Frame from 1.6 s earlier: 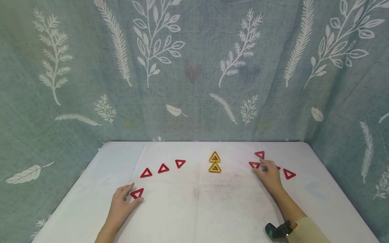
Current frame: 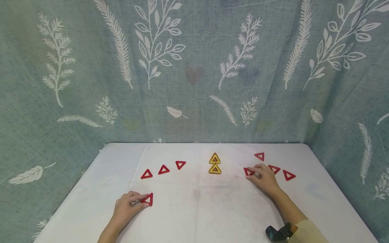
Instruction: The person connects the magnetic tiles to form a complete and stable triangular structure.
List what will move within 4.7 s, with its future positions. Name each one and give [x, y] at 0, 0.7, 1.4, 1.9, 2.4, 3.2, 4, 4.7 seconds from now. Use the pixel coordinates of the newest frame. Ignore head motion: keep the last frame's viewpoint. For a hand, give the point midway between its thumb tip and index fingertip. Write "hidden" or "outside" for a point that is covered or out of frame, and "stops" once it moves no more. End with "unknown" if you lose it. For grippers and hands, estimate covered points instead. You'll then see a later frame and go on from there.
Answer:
red and yellow triangular magnetic tile: [148, 199] [159, 201] [172, 203] [182, 201] [188, 202] [204, 206] [209, 208] [210, 210]
red and yellow triangular magnetic tile: [249, 171] [248, 179] [247, 186] [247, 189] [245, 194] [235, 204] [224, 208] [220, 210]
left hand: [142, 198] [152, 200] [164, 202] [174, 200] [181, 201] [196, 206] [203, 207] [203, 209]
right hand: [240, 172] [238, 179] [238, 187] [238, 189] [238, 193] [227, 204] [216, 207] [212, 208]

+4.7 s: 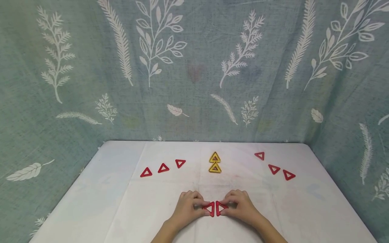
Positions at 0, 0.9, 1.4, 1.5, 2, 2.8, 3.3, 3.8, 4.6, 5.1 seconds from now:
red and yellow triangular magnetic tile: [289, 175] [289, 175] [289, 175] [289, 175] [289, 175] [289, 175] [288, 175] [285, 176] [277, 184] [271, 186]
right hand: [212, 207] [221, 203] [242, 197] [246, 195] [265, 185] [283, 175] [280, 176] [278, 177] [269, 184] [261, 186]

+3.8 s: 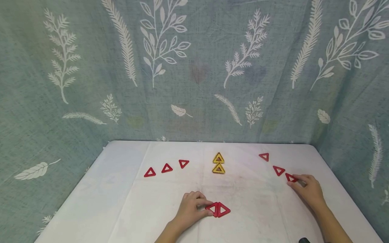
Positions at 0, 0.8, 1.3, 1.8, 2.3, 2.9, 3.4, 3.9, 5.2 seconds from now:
red and yellow triangular magnetic tile: [291, 178] [282, 186] [275, 188] [262, 193] [248, 195] [238, 199] [230, 201] stops
right hand: [283, 179] [273, 186] [266, 188] [254, 191] [239, 195] [229, 198] [221, 201] [219, 202] [240, 193]

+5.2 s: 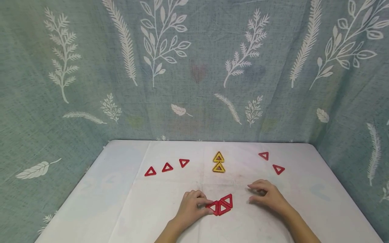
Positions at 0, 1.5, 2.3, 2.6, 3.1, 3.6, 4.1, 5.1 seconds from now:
red and yellow triangular magnetic tile: [228, 200] [228, 201] [228, 200] [228, 200] [227, 199] [226, 198] [224, 196] [222, 194]
red and yellow triangular magnetic tile: [278, 169] [278, 169] [278, 169] [276, 171] [274, 175] [270, 179] [263, 186] [247, 196]
right hand: [240, 192] [271, 171] [269, 170] [268, 171] [267, 175] [264, 179] [256, 185] [241, 196]

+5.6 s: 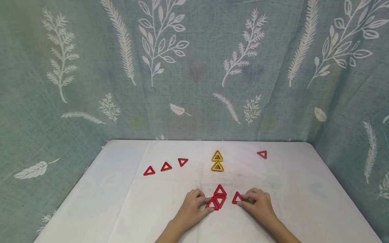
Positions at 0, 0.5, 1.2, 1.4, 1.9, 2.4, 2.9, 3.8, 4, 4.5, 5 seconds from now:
red and yellow triangular magnetic tile: [212, 205] [213, 205] [215, 205] [215, 210] [219, 215] [222, 216] stops
red and yellow triangular magnetic tile: [219, 200] [220, 201] [221, 201] [221, 203] [222, 206] stops
red and yellow triangular magnetic tile: [220, 191] [220, 191] [220, 192] [218, 193] [217, 197] [216, 198] [217, 198] [217, 199] [216, 199] [218, 201] [220, 202]
red and yellow triangular magnetic tile: [238, 199] [231, 203] stops
left hand: [206, 204] [206, 204] [207, 204] [205, 201] [209, 196] [207, 198] [207, 197] [207, 199] [208, 198] [209, 200] [211, 203]
right hand: [231, 200] [225, 204] [223, 204] [223, 204] [224, 204] [226, 203] [226, 203] [226, 203] [225, 202] stops

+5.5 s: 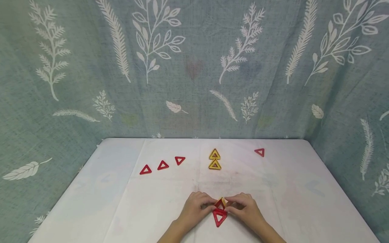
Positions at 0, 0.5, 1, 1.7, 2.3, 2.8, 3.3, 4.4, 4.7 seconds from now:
red and yellow triangular magnetic tile: [219, 217] [215, 215] [212, 211] [210, 204] [212, 203] [214, 202] [216, 203] [212, 192] [213, 187]
red and yellow triangular magnetic tile: [221, 207] [220, 209] [218, 209] [216, 208] [216, 207] [218, 208] [220, 208] [215, 195] [216, 190]
red and yellow triangular magnetic tile: [219, 202] [218, 201] [218, 202] [218, 200] [218, 199] [219, 199] [219, 200] [218, 191] [218, 187]
red and yellow triangular magnetic tile: [224, 202] [224, 205] [224, 207] [222, 207] [221, 206] [220, 206] [220, 206] [215, 193] [216, 189]
left hand: [210, 204] [206, 199] [207, 209] [198, 205] [202, 202] [206, 203] [206, 205] [205, 194] [205, 189]
right hand: [217, 203] [217, 198] [217, 202] [218, 207] [219, 208] [218, 208] [217, 208] [213, 197] [214, 192]

